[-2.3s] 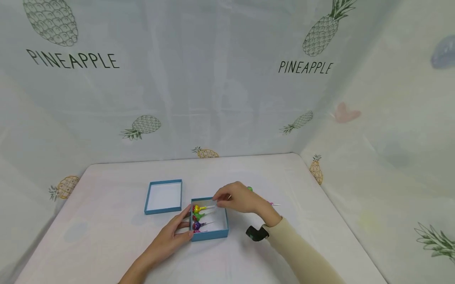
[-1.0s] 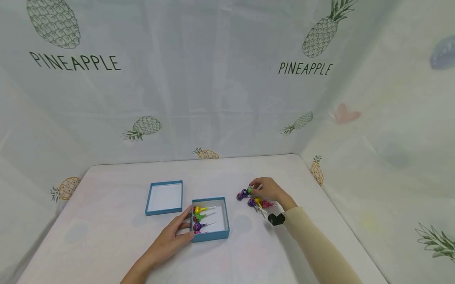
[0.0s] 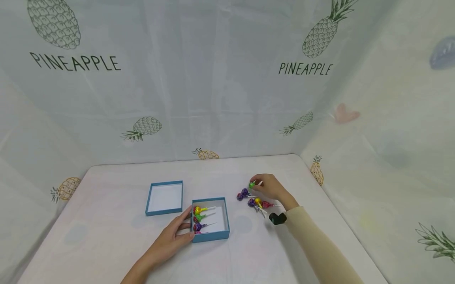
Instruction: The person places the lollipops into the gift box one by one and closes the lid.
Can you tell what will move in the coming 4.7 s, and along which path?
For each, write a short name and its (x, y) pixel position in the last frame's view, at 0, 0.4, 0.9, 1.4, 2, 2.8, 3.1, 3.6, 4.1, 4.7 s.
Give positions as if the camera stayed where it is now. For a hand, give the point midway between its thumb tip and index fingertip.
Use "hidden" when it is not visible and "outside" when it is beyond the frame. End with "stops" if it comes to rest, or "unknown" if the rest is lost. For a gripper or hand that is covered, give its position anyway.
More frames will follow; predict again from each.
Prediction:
green lollipop: (252, 185) (244, 182) (220, 191) (206, 200) (202, 211) stops
right hand: (253, 188) (245, 184) (219, 194) (205, 203) (200, 213) (199, 215) (199, 214) (201, 214) (217, 198) (244, 184)

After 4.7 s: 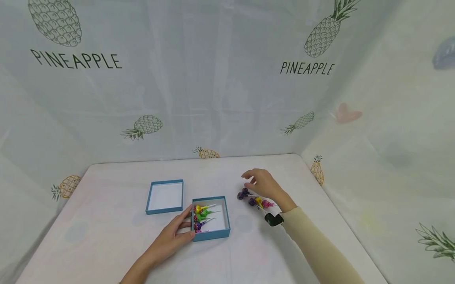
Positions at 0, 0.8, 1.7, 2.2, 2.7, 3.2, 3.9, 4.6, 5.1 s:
purple lollipop: (245, 192) (245, 190) (245, 188) (228, 183) (208, 200) (202, 214) (202, 220) stops
right hand: (245, 183) (247, 192) (245, 189) (227, 187) (206, 204) (199, 217) (201, 223) stops

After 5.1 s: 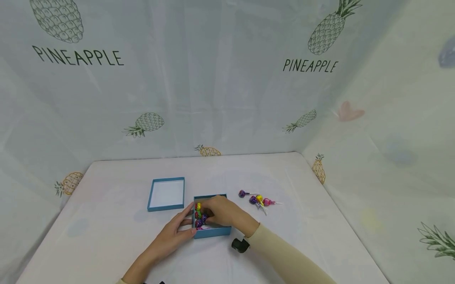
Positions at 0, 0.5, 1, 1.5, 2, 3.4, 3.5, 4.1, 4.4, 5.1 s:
purple lollipop: (242, 193) (242, 193) (242, 193) (242, 193) (242, 192) (220, 194) (216, 197) (206, 210) (203, 219) (203, 224)
right hand: (202, 222) (214, 206) (240, 188) (244, 194) (242, 196) (219, 199) (216, 202) (205, 215) (202, 223) (203, 228)

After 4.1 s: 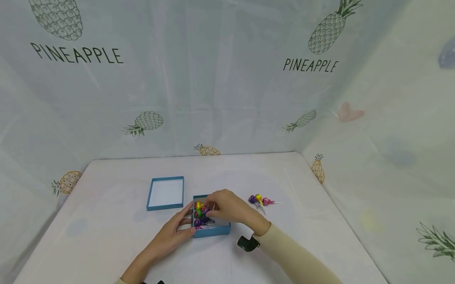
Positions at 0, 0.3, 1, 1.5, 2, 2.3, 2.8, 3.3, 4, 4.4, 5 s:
purple lollipop: (205, 210) (203, 218) (202, 223) stops
pink lollipop: (266, 201) (266, 201) (266, 201) (266, 201) (266, 201) (266, 201) (266, 201) (266, 201) (266, 200) (253, 190) (213, 194)
right hand: (204, 214) (202, 223) (203, 228) (203, 228) (219, 210) (244, 197) (270, 198) (269, 205) (269, 203) (254, 195) (212, 199)

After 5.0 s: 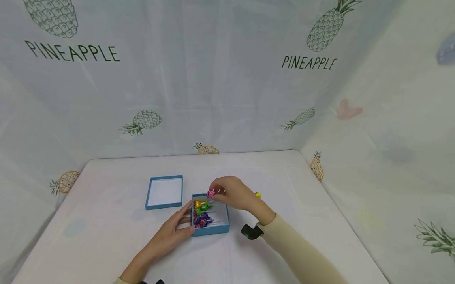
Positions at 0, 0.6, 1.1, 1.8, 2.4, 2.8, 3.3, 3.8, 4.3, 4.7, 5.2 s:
pink lollipop: (211, 193) (204, 205) (205, 209) stops
yellow lollipop: (258, 195) (258, 195) (258, 195) (258, 195) (258, 195) (259, 195) (259, 195) (260, 189) (243, 186) (223, 193) (210, 204)
right hand: (211, 198) (202, 209) (203, 212) (225, 192) (260, 193) (260, 198) (261, 199) (261, 193) (243, 190) (222, 197) (208, 208)

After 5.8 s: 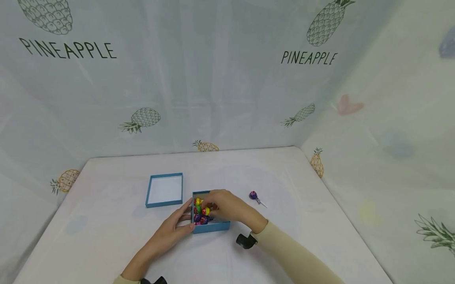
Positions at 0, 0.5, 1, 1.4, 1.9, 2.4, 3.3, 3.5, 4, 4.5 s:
purple lollipop: (253, 195) (253, 195) (253, 195) (253, 195) (253, 194) (253, 194) (248, 189) (243, 188) (224, 193) (209, 202)
right hand: (204, 215) (204, 217) (217, 200) (249, 187) (254, 197) (255, 199) (249, 194) (243, 194) (224, 198) (207, 206)

